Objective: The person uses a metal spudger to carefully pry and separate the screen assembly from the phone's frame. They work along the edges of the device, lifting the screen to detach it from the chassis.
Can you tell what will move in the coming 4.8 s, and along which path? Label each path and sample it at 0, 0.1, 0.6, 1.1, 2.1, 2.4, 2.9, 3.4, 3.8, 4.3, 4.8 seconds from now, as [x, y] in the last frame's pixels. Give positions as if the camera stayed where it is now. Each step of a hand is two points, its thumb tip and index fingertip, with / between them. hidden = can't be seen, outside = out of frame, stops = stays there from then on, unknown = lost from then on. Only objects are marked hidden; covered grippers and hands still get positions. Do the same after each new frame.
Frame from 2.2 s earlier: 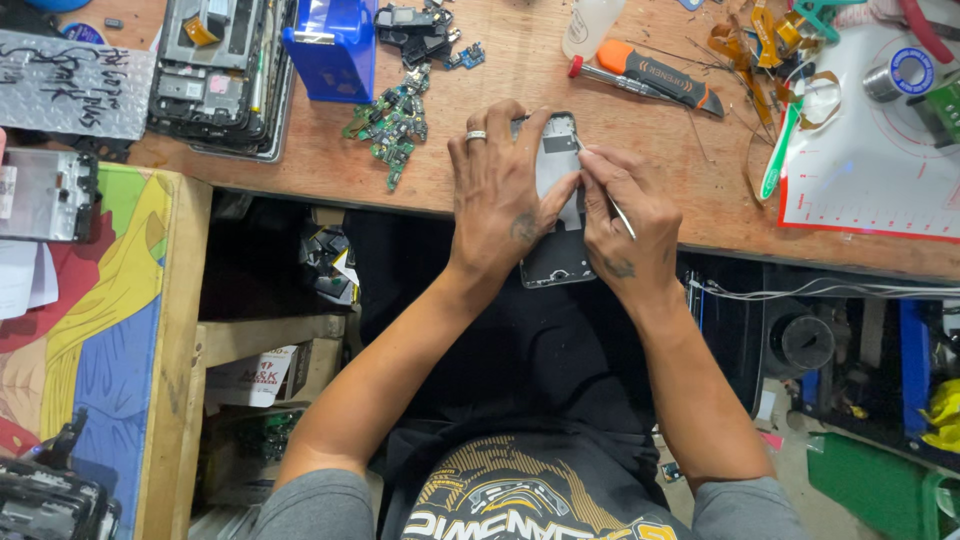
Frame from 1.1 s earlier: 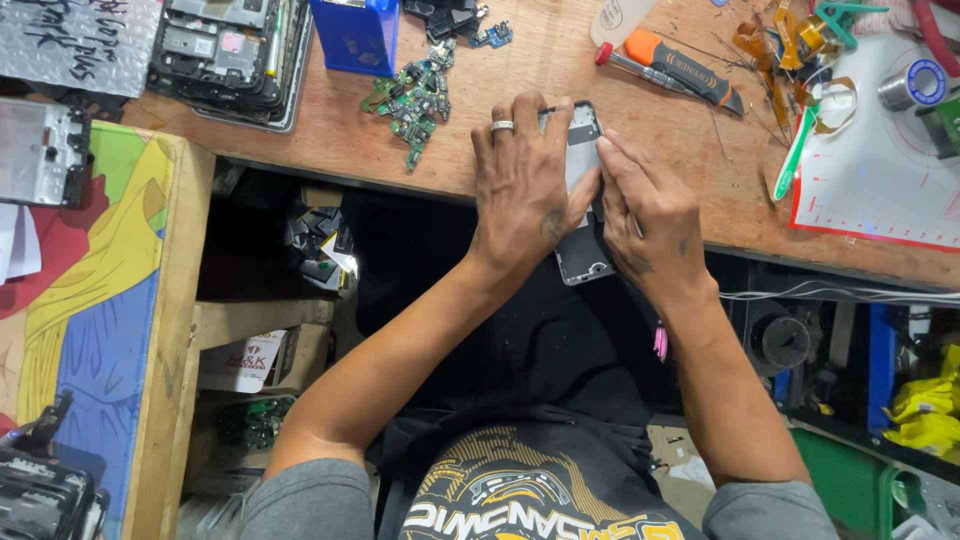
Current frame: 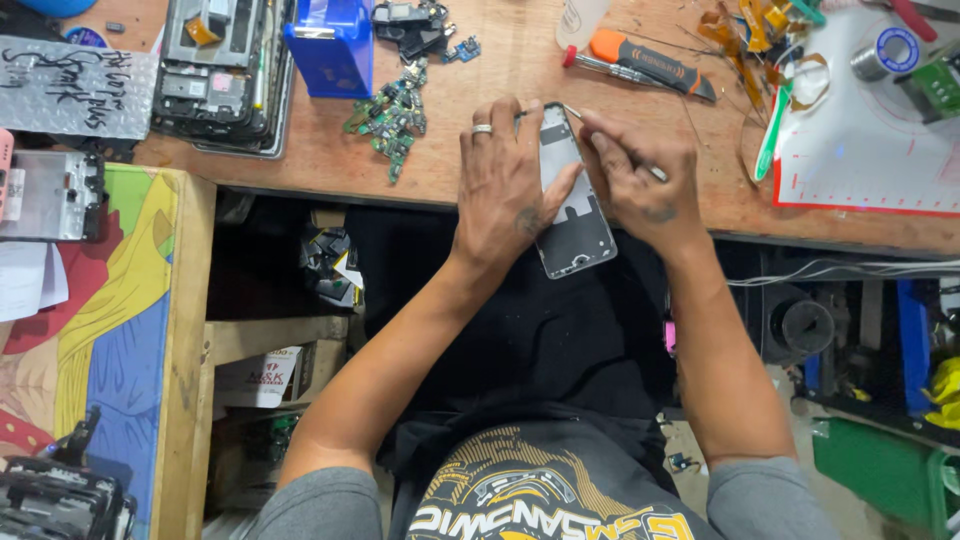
phone frame with screen assembly: [566, 191] [567, 190] [557, 194] [533, 174] [526, 166] stops
thin metal spudger: [617, 143] [627, 134] [652, 175] [663, 177] [647, 177] [652, 172] [650, 176] [647, 174] [639, 143] stops
left hand: [579, 168]/[536, 101] [583, 168]/[540, 102] [585, 174]/[553, 85] [588, 179]/[574, 67] [588, 168]/[556, 91] [585, 171]/[560, 84] [582, 170]/[549, 79] [582, 174]/[555, 72] stops
right hand: [600, 135]/[592, 112] [607, 128]/[596, 109] [639, 160]/[627, 144] [651, 158]/[640, 143] [638, 156]/[630, 148] [637, 155]/[631, 140] [639, 150]/[627, 142] [631, 150]/[622, 139] [621, 128]/[609, 119] stops

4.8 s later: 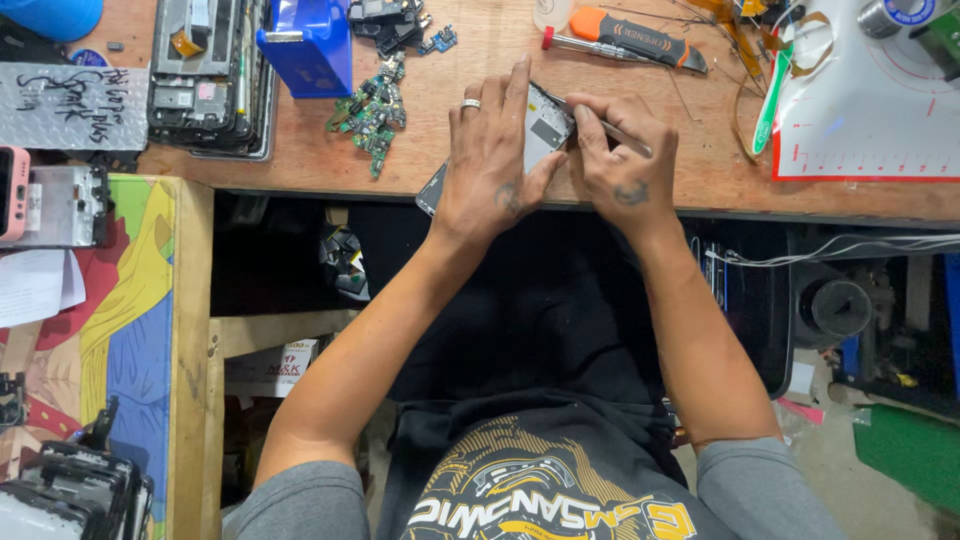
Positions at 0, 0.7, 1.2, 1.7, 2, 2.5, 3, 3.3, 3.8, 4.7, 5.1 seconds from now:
thin metal spudger: [602, 126] [606, 110] [622, 182] [605, 196] [594, 190] [580, 175] [587, 171] [587, 168] [593, 174] [578, 168] [584, 167]
left hand: [560, 162]/[517, 56] [570, 168]/[520, 52] [566, 181]/[540, 100] [568, 179]/[537, 100] [567, 180]/[536, 101] [560, 180]/[532, 98] [561, 180]/[527, 101] stops
right hand: [580, 116]/[572, 102] [583, 95]/[573, 90] [605, 166]/[605, 147] [590, 167]/[587, 156] [584, 164]/[580, 154] [571, 154]/[568, 139] [572, 150]/[568, 140] [571, 147]/[569, 137] [581, 155]/[581, 144] [564, 149]/[564, 139] [567, 147]/[566, 139]

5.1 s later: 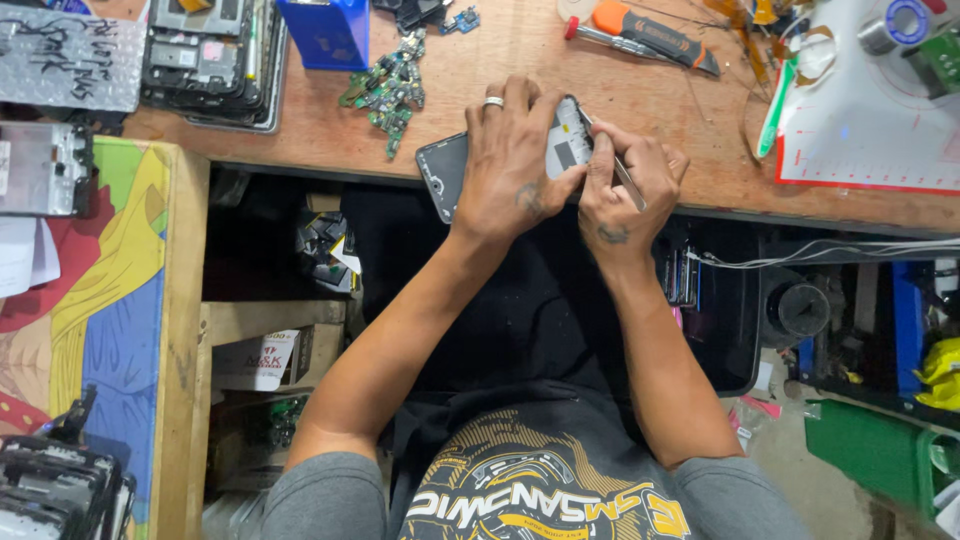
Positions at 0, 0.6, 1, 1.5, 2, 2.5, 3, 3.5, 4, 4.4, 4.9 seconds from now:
phone frame with screen assembly: [504, 159] [507, 158] [509, 155] [516, 159] [512, 158] [513, 160] [512, 161] [510, 157] [530, 161] stops
thin metal spudger: [615, 162] [609, 167] [616, 159] [631, 166] [623, 161] [631, 158] [629, 153] [624, 148] [657, 167] [686, 135] [685, 136]
left hand: [582, 173]/[560, 93] [582, 167]/[563, 91] [588, 167]/[567, 90] [595, 175]/[568, 94] [591, 173]/[569, 92] [595, 172]/[571, 90] [592, 176]/[567, 93] [590, 172]/[566, 94] [597, 199]/[592, 90] [599, 194]/[602, 76] [599, 197]/[607, 76]
right hand: [599, 140]/[598, 132] [601, 154]/[597, 131] [608, 145]/[600, 123] [630, 151]/[620, 132] [618, 144]/[610, 125] [622, 141]/[612, 127] [618, 136]/[608, 122] [617, 135]/[606, 122] [648, 158]/[637, 143] [664, 121]/[649, 114] [664, 128]/[650, 119]

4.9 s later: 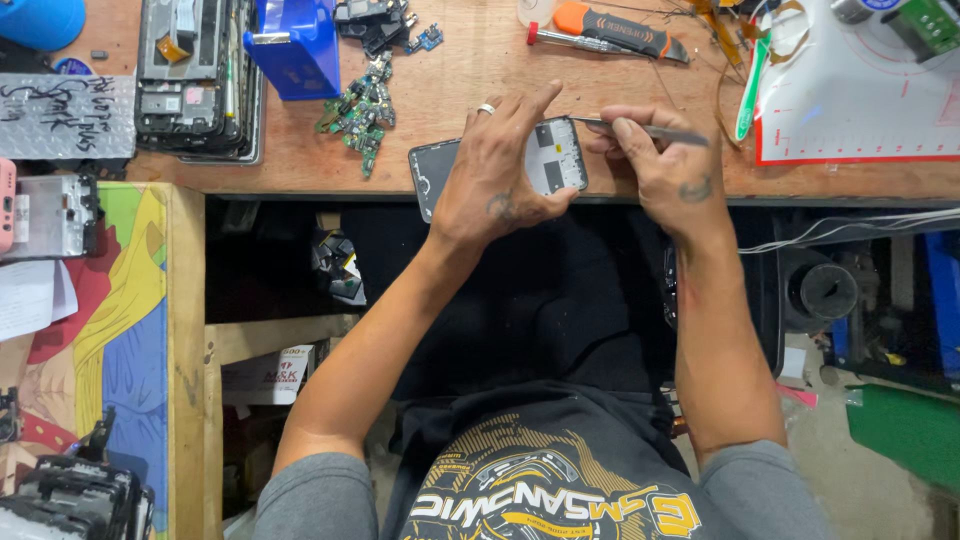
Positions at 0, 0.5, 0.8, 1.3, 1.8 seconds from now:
phone frame with screen assembly: [498, 170] [502, 136] [513, 125] [512, 117] [505, 120]
thin metal spudger: [642, 129] [657, 154] [643, 181] [641, 151] [637, 175]
left hand: [564, 196]/[555, 79] [555, 207]/[585, 85] [572, 183]/[531, 89] [572, 155]/[508, 72] [566, 151]/[501, 73]
right hand: [619, 123]/[606, 116] [638, 143]/[625, 137] [633, 164]/[626, 150] [626, 141]/[616, 130] [627, 157]/[620, 146]

